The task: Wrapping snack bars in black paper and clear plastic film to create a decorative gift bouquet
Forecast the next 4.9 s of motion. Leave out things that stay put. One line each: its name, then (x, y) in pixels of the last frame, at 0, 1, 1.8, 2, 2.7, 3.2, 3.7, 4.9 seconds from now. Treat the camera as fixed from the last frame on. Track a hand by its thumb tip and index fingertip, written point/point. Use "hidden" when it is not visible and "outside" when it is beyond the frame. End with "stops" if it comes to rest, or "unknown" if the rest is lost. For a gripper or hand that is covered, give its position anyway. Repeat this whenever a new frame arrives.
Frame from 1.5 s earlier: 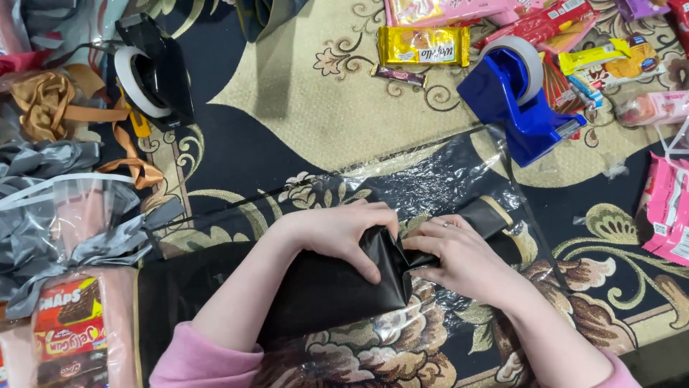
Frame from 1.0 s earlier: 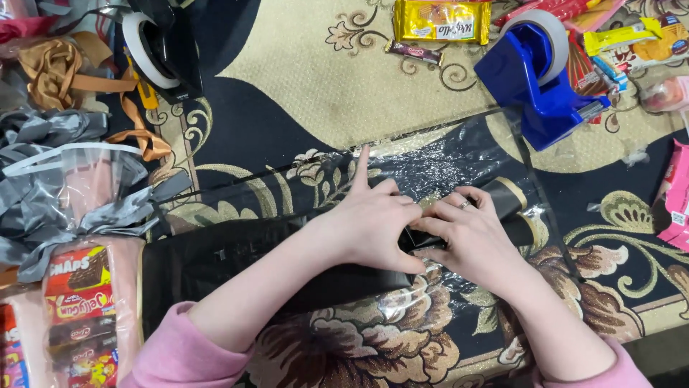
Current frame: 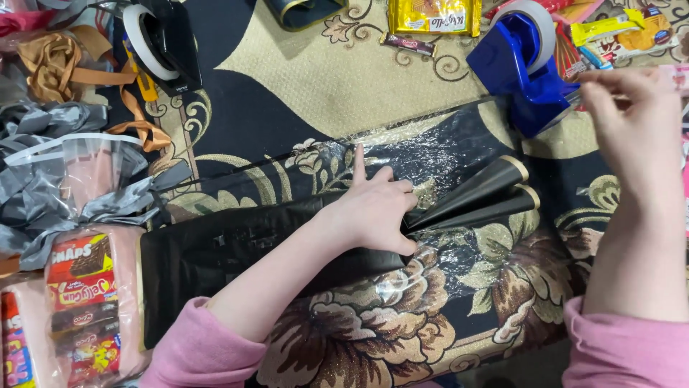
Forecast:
piece of clear tape: (576, 84) (575, 105) (423, 229) (417, 233) (417, 232) (418, 225) (419, 231) hidden
left hand: (409, 248)/(403, 209) (407, 245)/(402, 208) (408, 245)/(402, 210) (407, 241)/(402, 210) (411, 242)/(403, 212) (408, 206)/(410, 212) (401, 214)/(402, 214) (397, 255)/(373, 184)
right hand: (580, 93)/(580, 83) (578, 114)/(580, 113) (449, 227)/(444, 216) (428, 236)/(426, 229) (428, 232)/(427, 227) (427, 231)/(428, 227) (426, 242)/(437, 225) (414, 233)/(416, 213)

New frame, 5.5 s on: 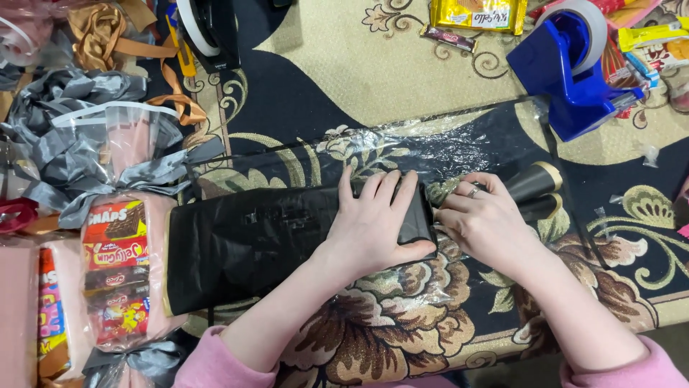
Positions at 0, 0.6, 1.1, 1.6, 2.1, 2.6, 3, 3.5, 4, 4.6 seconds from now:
black paper-wrapped package: (357, 224) (356, 229) (353, 224) (365, 229) (370, 225) (380, 164) (396, 189) (391, 213) (388, 209) (393, 207)
clear plastic film sheet: (422, 145) (422, 145) (422, 145) (380, 148) (373, 162) (408, 165) (395, 210) (404, 273) (399, 278) (399, 278)
left hand: (431, 241)/(413, 173) (402, 244)/(397, 212) (364, 338)/(348, 286) (357, 337)/(352, 302) (333, 315)/(337, 289) (322, 170)/(327, 157) (383, 132)/(390, 133) (419, 170)/(431, 158) (387, 252)/(391, 179) (441, 186)/(440, 161)
right hand: (434, 220)/(450, 221) (452, 242)/(441, 194) (372, 275)/(332, 195) (365, 214)/(365, 177) (388, 165)/(386, 159) (444, 179)/(441, 177) (387, 255)/(390, 250) (379, 352)/(363, 352) (491, 193)/(478, 152) (486, 192)/(481, 157)

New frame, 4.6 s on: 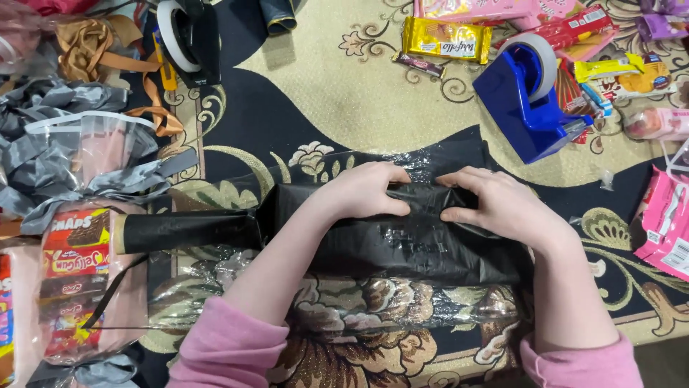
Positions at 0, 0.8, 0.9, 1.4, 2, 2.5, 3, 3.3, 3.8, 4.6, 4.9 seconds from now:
black paper-wrapped package: (357, 230) (354, 233) (354, 233) (352, 231) (355, 233) (355, 233) (355, 234) (355, 234) (350, 237) (335, 230) (336, 231)
left hand: (402, 210)/(403, 186) (409, 199)/(406, 183) (409, 199)/(406, 187) (412, 196)/(408, 188) (403, 196)/(400, 185) (402, 191)/(399, 192) (408, 198)/(408, 198) (409, 199)/(411, 197) (406, 203)/(406, 199) (415, 266)/(419, 240) (409, 263)/(406, 253)
right hand: (446, 217)/(443, 183) (463, 207)/(461, 182) (463, 209)/(470, 189) (520, 192)/(521, 184) (473, 201)/(482, 188) (473, 201)/(483, 191) (433, 204)/(439, 184) (423, 205)/(434, 201) (428, 280)/(432, 242) (435, 273)/(434, 240) (437, 269)/(432, 243)

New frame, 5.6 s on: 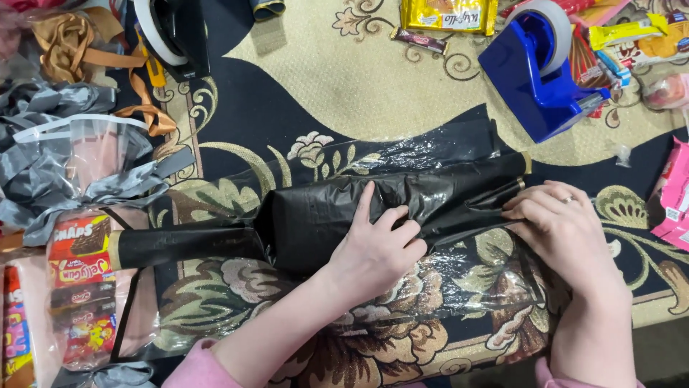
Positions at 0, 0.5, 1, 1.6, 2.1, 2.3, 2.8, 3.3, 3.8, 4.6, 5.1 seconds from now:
black paper-wrapped package: (342, 223) (343, 224) (341, 222) (352, 226) (355, 229) (355, 231) (349, 232) (342, 228) (341, 229) (346, 223) (341, 227)
left hand: (412, 247)/(410, 244) (416, 248)/(410, 248) (428, 237)/(411, 235) (415, 191)/(416, 182) (417, 197)/(425, 198) (417, 199)/(427, 196) (409, 213)/(419, 193) (342, 252)/(333, 172) (317, 266)/(308, 186) (320, 263)/(308, 185) (390, 198)/(398, 198)
right hand: (504, 228)/(509, 217) (440, 260)/(433, 236) (427, 251)/(436, 244) (438, 242)/(433, 228) (444, 262)/(443, 199) (438, 261)/(446, 220) (423, 245)/(438, 228) (420, 238)/(418, 226) (428, 232)/(420, 224) (429, 223)/(416, 220) (437, 252)/(423, 220)

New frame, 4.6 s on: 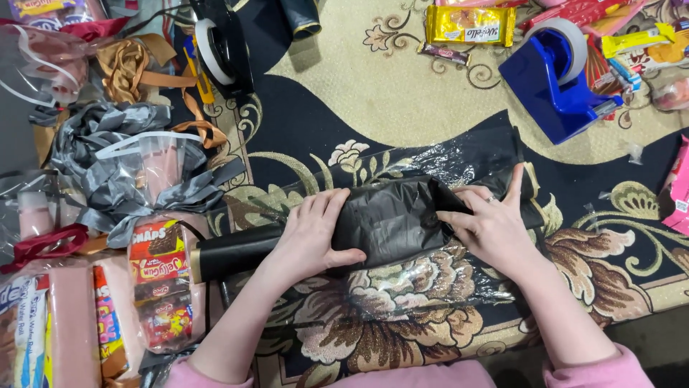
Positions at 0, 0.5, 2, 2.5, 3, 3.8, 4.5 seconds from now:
black paper-wrapped package: (382, 224) (378, 227) (380, 236) (378, 239) (380, 233) (380, 232) (375, 227)
left hand: (364, 259)/(347, 192) (422, 200)/(428, 200) (433, 197)/(432, 191) (428, 198)/(436, 184) (428, 196)/(439, 182) (429, 199)/(429, 179) (444, 224)/(436, 206)
right hand: (455, 220)/(443, 219) (465, 246)/(451, 218) (461, 235)/(459, 213) (453, 208)/(457, 195) (514, 206)/(505, 177) (457, 234)/(453, 181) (437, 228)/(453, 205)

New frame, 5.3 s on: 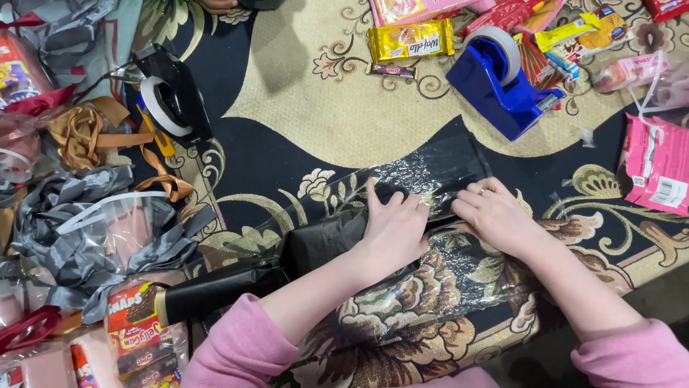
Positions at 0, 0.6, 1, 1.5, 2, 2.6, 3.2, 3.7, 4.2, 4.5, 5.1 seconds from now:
left hand: (418, 239)/(416, 215) (421, 241)/(417, 214) (430, 245)/(417, 213) (408, 227)/(414, 202) (412, 240)/(405, 234) (398, 230)/(399, 213) (398, 220)/(400, 212) (412, 233)/(410, 221) (410, 239)/(408, 224) (415, 241)/(411, 214) (412, 265)/(398, 260)
right hand: (449, 228)/(461, 212) (471, 239)/(460, 185) (446, 233)/(454, 225) (440, 230)/(433, 207) (437, 247)/(432, 212) (421, 239)/(426, 227) (418, 230)/(422, 227) (409, 225)/(423, 228) (436, 232)/(437, 214) (439, 245)/(428, 197) (419, 238)/(417, 212)

